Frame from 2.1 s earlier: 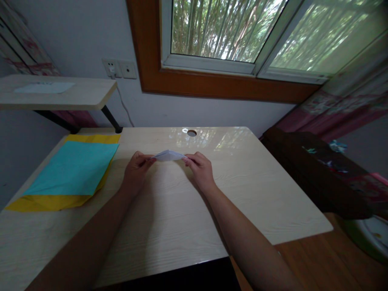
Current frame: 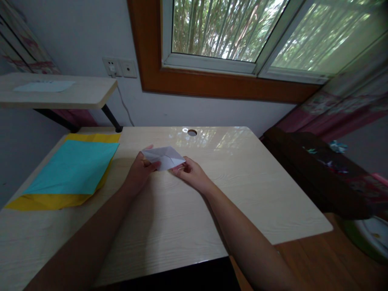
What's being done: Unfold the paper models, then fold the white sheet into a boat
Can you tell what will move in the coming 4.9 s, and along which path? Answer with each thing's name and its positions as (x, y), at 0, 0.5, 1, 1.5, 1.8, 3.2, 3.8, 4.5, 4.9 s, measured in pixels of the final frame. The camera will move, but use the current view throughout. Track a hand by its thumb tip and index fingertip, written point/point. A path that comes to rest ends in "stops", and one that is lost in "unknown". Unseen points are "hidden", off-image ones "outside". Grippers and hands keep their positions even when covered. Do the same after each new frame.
folded white paper: (164, 158) (166, 163) (168, 167) (170, 161) (170, 164) (172, 158) (172, 158) (171, 168) (172, 172)
left hand: (162, 162)/(151, 148) (161, 163)/(162, 163) (165, 168)/(164, 169) (166, 168)/(164, 170) (162, 162)/(164, 168) (157, 158)/(159, 163) (157, 158)/(159, 163) (162, 164)/(163, 164) (167, 175)/(166, 174)
right hand: (174, 171)/(175, 165) (177, 166)/(177, 168) (176, 167)/(177, 169) (177, 167)/(174, 166) (178, 163)/(176, 168) (190, 153)/(188, 158) (190, 153)/(191, 156) (177, 167)/(176, 166) (176, 172)/(174, 170)

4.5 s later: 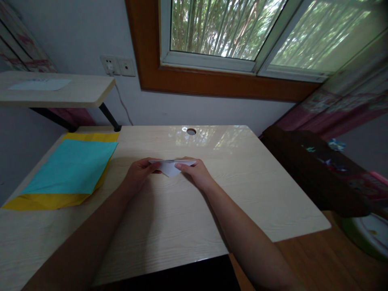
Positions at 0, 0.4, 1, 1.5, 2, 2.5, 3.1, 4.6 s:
folded white paper: (170, 167) (171, 171) (171, 166) (170, 164) (169, 161) (170, 164) (171, 158) (170, 159)
left hand: (161, 163)/(162, 163) (167, 174)/(166, 173) (165, 168)/(164, 171) (165, 167)/(164, 173) (164, 165)/(163, 170) (167, 169)/(163, 173) (155, 159)/(155, 163) (166, 169)/(164, 176)
right hand: (177, 166)/(175, 165) (175, 171)/(174, 169) (183, 158)/(185, 164) (187, 156)/(187, 160) (172, 170)/(173, 173) (170, 173)/(174, 177) (171, 172)/(175, 177) (179, 161)/(179, 167)

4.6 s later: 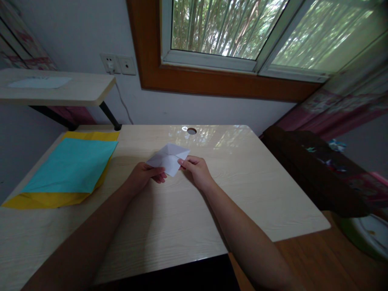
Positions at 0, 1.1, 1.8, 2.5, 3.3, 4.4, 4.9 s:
folded white paper: (170, 158) (170, 155) (166, 161) (162, 166) (161, 164) (163, 168) (162, 162)
left hand: (166, 169)/(164, 175) (157, 158)/(156, 162) (159, 161)/(159, 160) (158, 165)/(160, 160) (158, 161)/(157, 161) (161, 164)/(161, 162) (155, 158)/(155, 156)

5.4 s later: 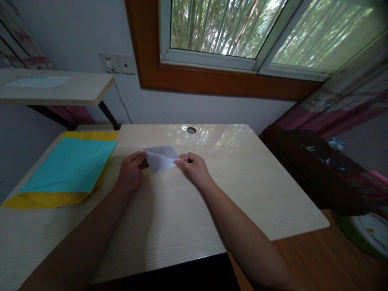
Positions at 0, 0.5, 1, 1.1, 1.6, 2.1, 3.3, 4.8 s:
folded white paper: (161, 158) (165, 152) (160, 151) (160, 154) (161, 175) (166, 150) (169, 163) (175, 158)
left hand: (148, 153)/(149, 155) (159, 159)/(159, 151) (152, 154)/(149, 146) (152, 153)/(151, 148) (161, 159)/(159, 152) (147, 151)/(154, 148) (162, 163)/(161, 157) (161, 164)/(160, 153)
right hand: (176, 161)/(181, 164) (180, 156)/(185, 161) (181, 156)/(178, 165) (181, 156)/(178, 160) (173, 168)/(168, 165) (180, 158)/(177, 156) (176, 163)/(174, 157) (184, 155)/(184, 151)

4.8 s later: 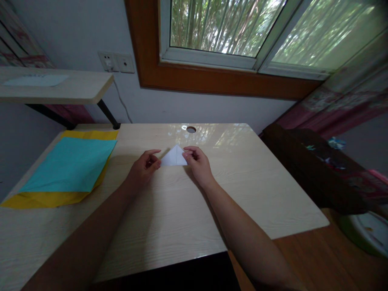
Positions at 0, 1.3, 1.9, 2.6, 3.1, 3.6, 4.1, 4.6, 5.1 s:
folded white paper: (175, 158) (166, 164) (170, 172) (168, 171) (169, 171) (166, 172) (165, 164) (168, 162) (170, 160)
left hand: (161, 163)/(160, 152) (161, 161)/(158, 169) (169, 176)/(173, 163) (167, 180)/(171, 157) (167, 179)/(172, 156) (161, 169)/(167, 156) (156, 162)/(161, 158) (162, 161)/(163, 156) (166, 171)/(162, 148)
right hand: (184, 155)/(184, 150) (176, 161)/(175, 154) (178, 159)/(178, 159) (174, 164)/(176, 158) (171, 170)/(170, 163) (174, 171)/(168, 160) (176, 166)/(171, 161) (178, 162)/(175, 157) (181, 158)/(177, 158)

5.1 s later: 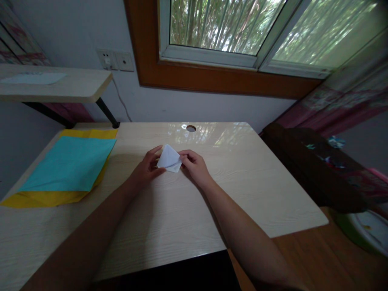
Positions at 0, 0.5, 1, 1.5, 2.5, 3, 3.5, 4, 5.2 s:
folded white paper: (170, 158) (166, 159) (168, 167) (166, 172) (169, 165) (170, 173) (172, 165) stops
left hand: (166, 170)/(162, 147) (163, 161)/(163, 163) (166, 165)/(165, 154) (165, 163)/(165, 167) (166, 164)/(167, 163) (166, 166)/(164, 175) (166, 166)/(166, 167) (164, 163)/(166, 160) (170, 179)/(168, 169)
right hand: (181, 157)/(177, 156) (179, 157)/(176, 155) (174, 163)/(175, 160) (171, 167)/(171, 162) (176, 161)/(177, 157) (174, 163)/(172, 163) (179, 157)/(178, 158) (173, 164)/(171, 155) (176, 161)/(173, 158)

